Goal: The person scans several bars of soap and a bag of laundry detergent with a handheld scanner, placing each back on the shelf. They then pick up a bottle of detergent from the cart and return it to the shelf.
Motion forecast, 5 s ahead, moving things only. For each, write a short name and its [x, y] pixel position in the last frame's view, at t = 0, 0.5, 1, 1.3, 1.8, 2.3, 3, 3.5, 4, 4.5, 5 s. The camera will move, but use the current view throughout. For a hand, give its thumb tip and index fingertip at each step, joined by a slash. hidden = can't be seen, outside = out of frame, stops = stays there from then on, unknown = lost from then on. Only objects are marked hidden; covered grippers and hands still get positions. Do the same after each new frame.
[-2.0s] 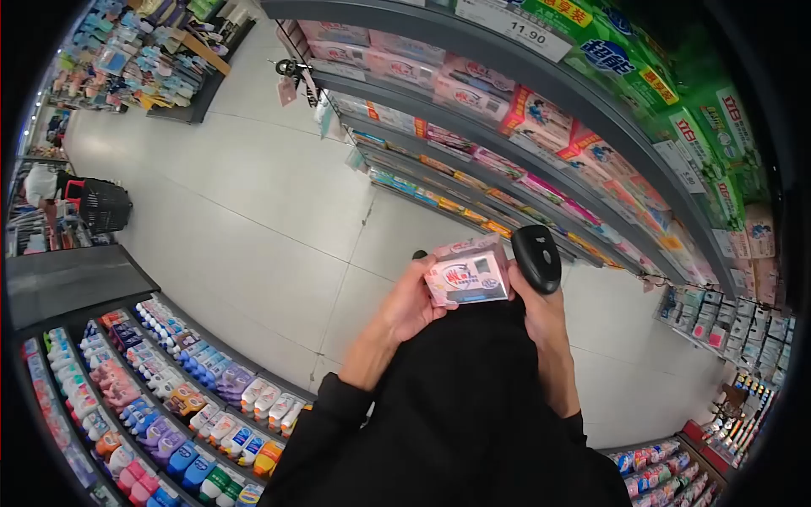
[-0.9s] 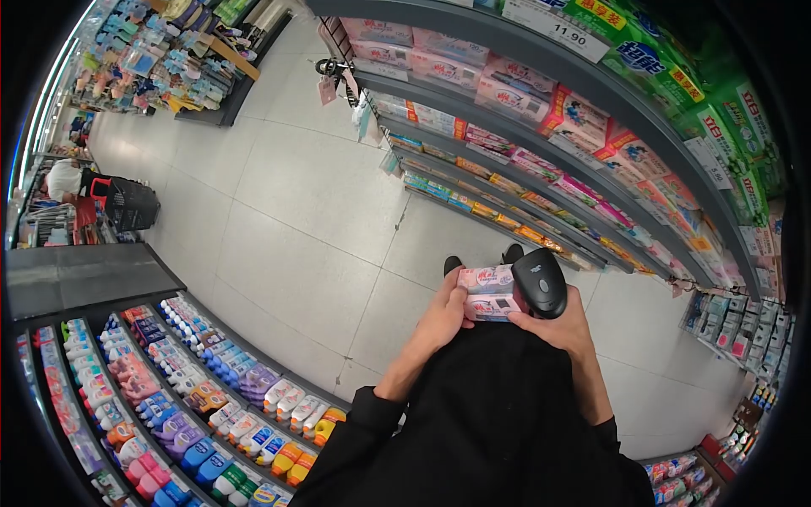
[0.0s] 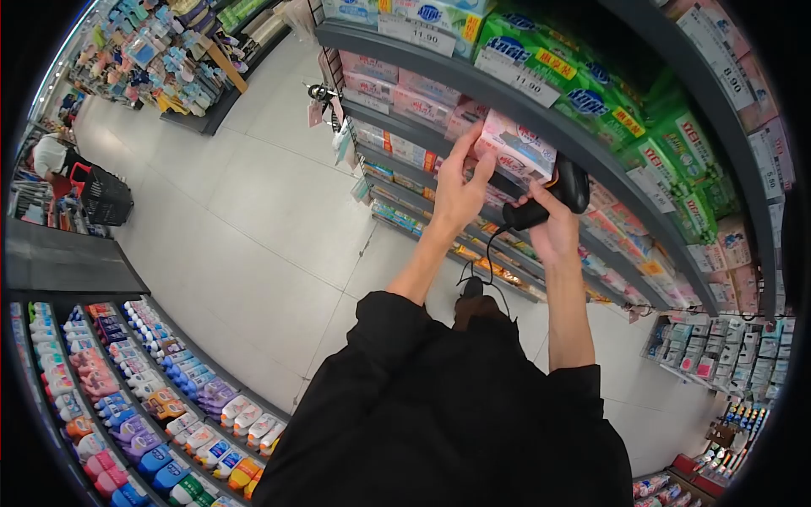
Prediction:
pale pink soap pack: [516, 148] [496, 127] [482, 127] [491, 124] stops
black handheld barcode scanner: [566, 186] [551, 166] [548, 168] [580, 196] [613, 237] [608, 239] [516, 325] [520, 347] [510, 373] [581, 374] [572, 347]
coral pink soap bar: hidden hidden hidden hidden hidden hidden hidden [447, 499] outside [566, 412] [547, 376]
left hand: [492, 155]/[484, 124] [478, 121]/[464, 101] [485, 128]/[456, 96] [472, 153]/[459, 124] [579, 189]/[583, 166] [568, 195]/[559, 176] [412, 482]/[407, 480] [448, 492]/[443, 503] outside [560, 430]/[567, 398] [547, 378]/[523, 369]
right hand: [532, 186]/[540, 170] [522, 153]/[537, 138] [517, 162]/[531, 133] [548, 197]/[557, 171] [585, 240]/[602, 210] [588, 250]/[596, 216] [524, 339]/[518, 327] [529, 359]/[530, 353] [522, 381]/[523, 374] [581, 394]/[561, 386] [568, 371]/[556, 351]

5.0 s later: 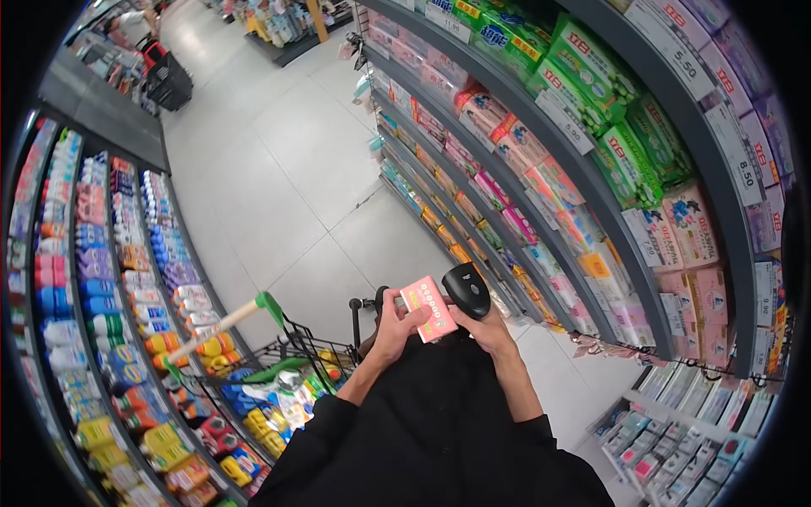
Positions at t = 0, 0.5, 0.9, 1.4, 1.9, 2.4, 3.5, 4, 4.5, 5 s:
black handheld barcode scanner: [466, 290] [431, 261] [445, 245] [489, 253] [465, 252] [445, 251] [442, 251] [426, 261] [396, 270] [384, 270]
coral pink soap bar: [428, 309] [379, 271] [393, 271] [429, 254] [414, 250] [408, 233] [395, 260] [380, 272] [352, 288] [339, 284]
left hand: [425, 307]/[409, 293] [376, 237]/[379, 245] [395, 234]/[407, 245] [403, 263]/[424, 238] [391, 251]/[398, 222] [395, 216]/[414, 230] [384, 263]/[394, 258] [360, 260]/[382, 260] [317, 276]/[368, 266] [298, 276]/[362, 261]
right hand: [450, 310]/[450, 291] [410, 269]/[410, 258] [421, 258]/[430, 247] [471, 258]/[467, 248] [427, 262]/[445, 246] [409, 256]/[429, 244] [416, 257]/[422, 259] [403, 266]/[406, 270] [378, 280]/[384, 273] [360, 283]/[363, 282]

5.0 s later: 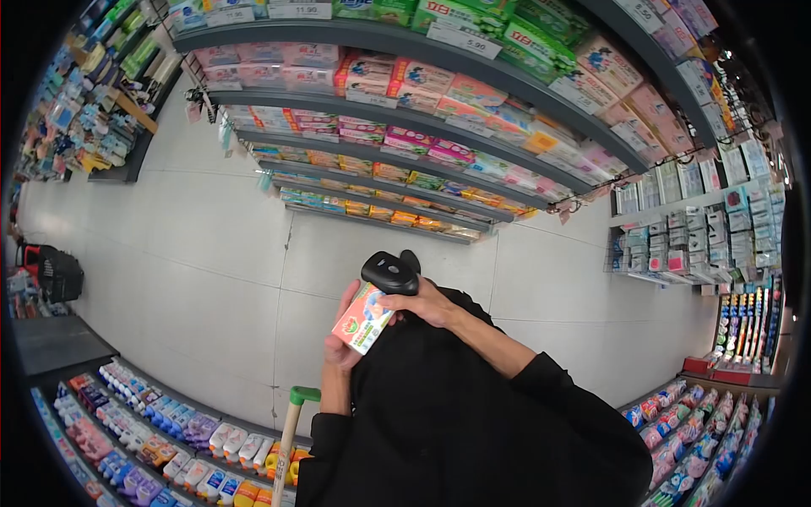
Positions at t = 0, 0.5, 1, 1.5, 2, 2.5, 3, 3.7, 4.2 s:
black handheld barcode scanner: [390, 273] [388, 283] [381, 309] [382, 305] [376, 309] [386, 336] [489, 312] [556, 297] [565, 224]
coral pink soap bar: [364, 317] [349, 321] [351, 332] [353, 316] [352, 316] [362, 342] [443, 338] [515, 307] [530, 212]
left hand: [327, 342]/[361, 282] [296, 322]/[359, 291] [306, 323]/[353, 289] [317, 311]/[362, 293] [318, 321]/[357, 306] [330, 346]/[367, 333] [398, 337]/[443, 320] [489, 297]/[511, 295] [508, 197]/[528, 204]
right hand: [382, 300]/[379, 298] [377, 313]/[378, 302] [379, 349]/[367, 300] [379, 339]/[374, 298] [374, 338]/[376, 301] [389, 365]/[389, 333] [474, 339]/[466, 318] [548, 309]/[539, 288] [555, 236]/[543, 221]

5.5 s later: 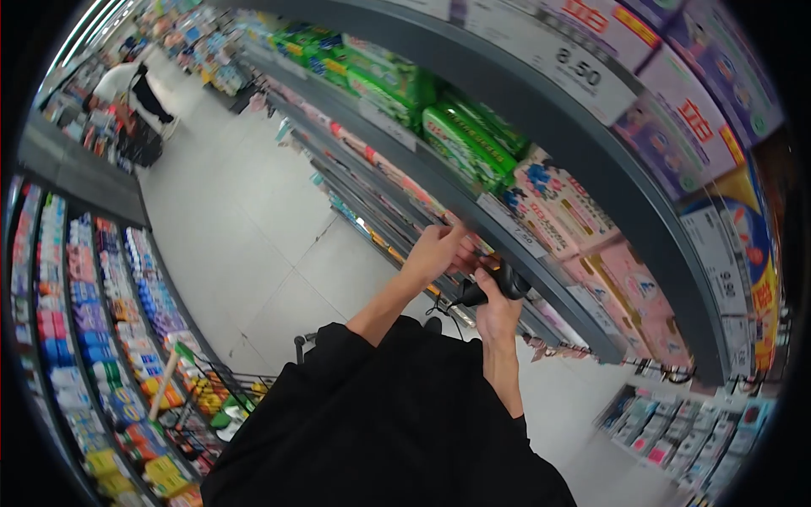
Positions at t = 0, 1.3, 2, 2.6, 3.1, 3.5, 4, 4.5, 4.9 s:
black handheld barcode scanner: [506, 279] [420, 312] [247, 380] [260, 374] [276, 331] [320, 308] [355, 300] [375, 370] [450, 404]
yellow and white soap bar: hidden [254, 440] [254, 440] [247, 441] [197, 388] [275, 343] [297, 299] [332, 324] [419, 349]
left hand: [464, 216]/[471, 249] [266, 442]/[262, 450] [289, 463]/[291, 466] [243, 444]/[247, 449] [181, 375]/[188, 371] [282, 320]/[292, 320] [277, 253]/[304, 282] [307, 306]/[334, 306] [386, 326]/[408, 320]
right hand: [476, 274]/[493, 252] [404, 329]/[404, 316] [250, 396]/[249, 386] [257, 389]/[261, 379] [268, 350]/[271, 336] [304, 327]/[306, 311] [326, 307]/[340, 301] [351, 357]/[361, 354] [426, 388]/[442, 379]

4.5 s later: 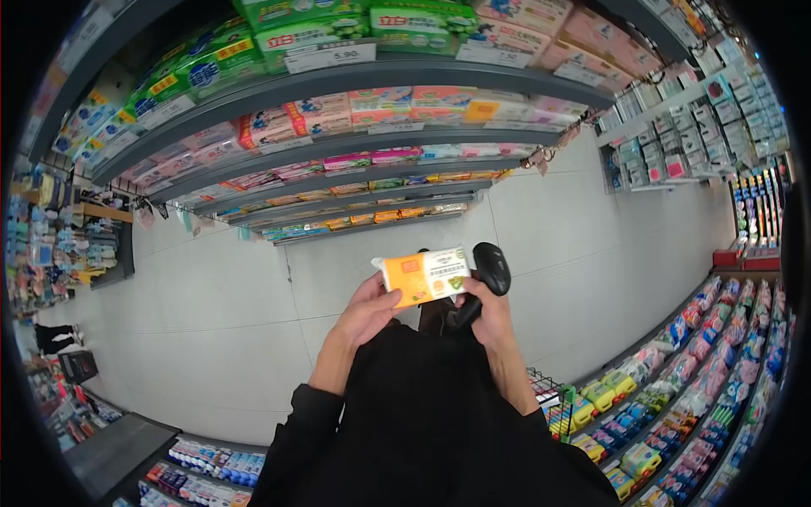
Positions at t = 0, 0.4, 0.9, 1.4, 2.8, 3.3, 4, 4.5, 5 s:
black handheld barcode scanner: [492, 269] [559, 229] [572, 151] [562, 140] [536, 143] [518, 178] [509, 184] [509, 188] [520, 197]
yellow and white soap bar: [426, 276] [502, 213] [522, 127] [517, 110] hidden [496, 108] stops
left hand: [394, 286]/[406, 266] [472, 219]/[473, 204] [511, 105]/[505, 120] [517, 96]/[503, 102] [505, 103]/[502, 117] [489, 34]/[489, 7] [499, 27]/outside [506, 20]/outside [494, 26]/outside
right hand: [467, 282]/[466, 274] [537, 235]/[534, 222] [547, 153]/[558, 133] [540, 135]/[548, 126] [517, 150]/[533, 119] [503, 186]/[507, 184] [497, 192]/[502, 192] [499, 196]/[503, 194] [509, 206]/[515, 205]

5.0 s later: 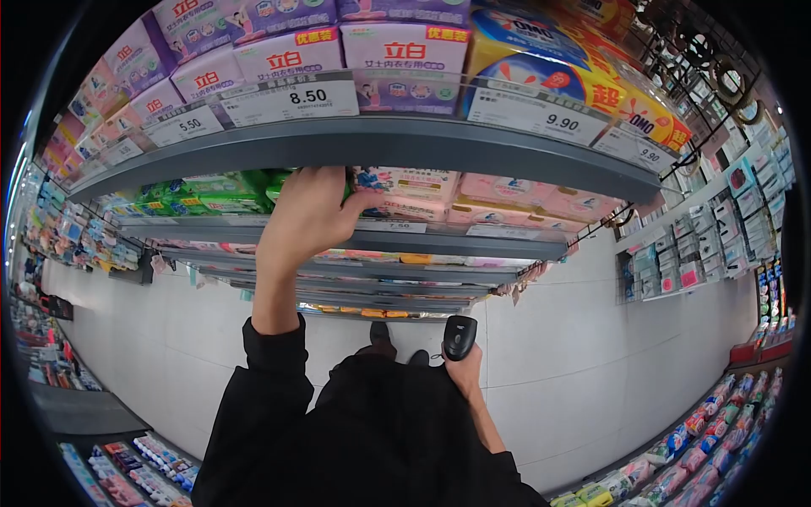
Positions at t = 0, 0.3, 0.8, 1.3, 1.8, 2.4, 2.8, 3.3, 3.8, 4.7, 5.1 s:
black handheld barcode scanner: [459, 337] [463, 340] [466, 343] [457, 353] [456, 372] [425, 397] [388, 404] [323, 413] [332, 420] [255, 429] [288, 369]
white soap bar with blue logo: hidden hidden hidden hidden hidden hidden hidden outside outside [256, 470] [259, 408]
left hand: [373, 200]/[352, 165] [383, 199]/[359, 161] [388, 203]/[369, 147] [379, 195]/[352, 162] [316, 254]/[296, 242] [278, 438]/[271, 429] [264, 487]/[254, 480] outside outside [270, 480]/[249, 453] [264, 425]/[245, 399]
right hand: [444, 345]/[452, 343] [449, 346]/[456, 348] [453, 352]/[459, 348] [448, 361]/[455, 357] [450, 384]/[456, 380] [429, 403]/[435, 404] [392, 426]/[397, 423] [336, 422]/[338, 415] [345, 427]/[342, 418] [259, 448]/[254, 433] [282, 391]/[285, 376]

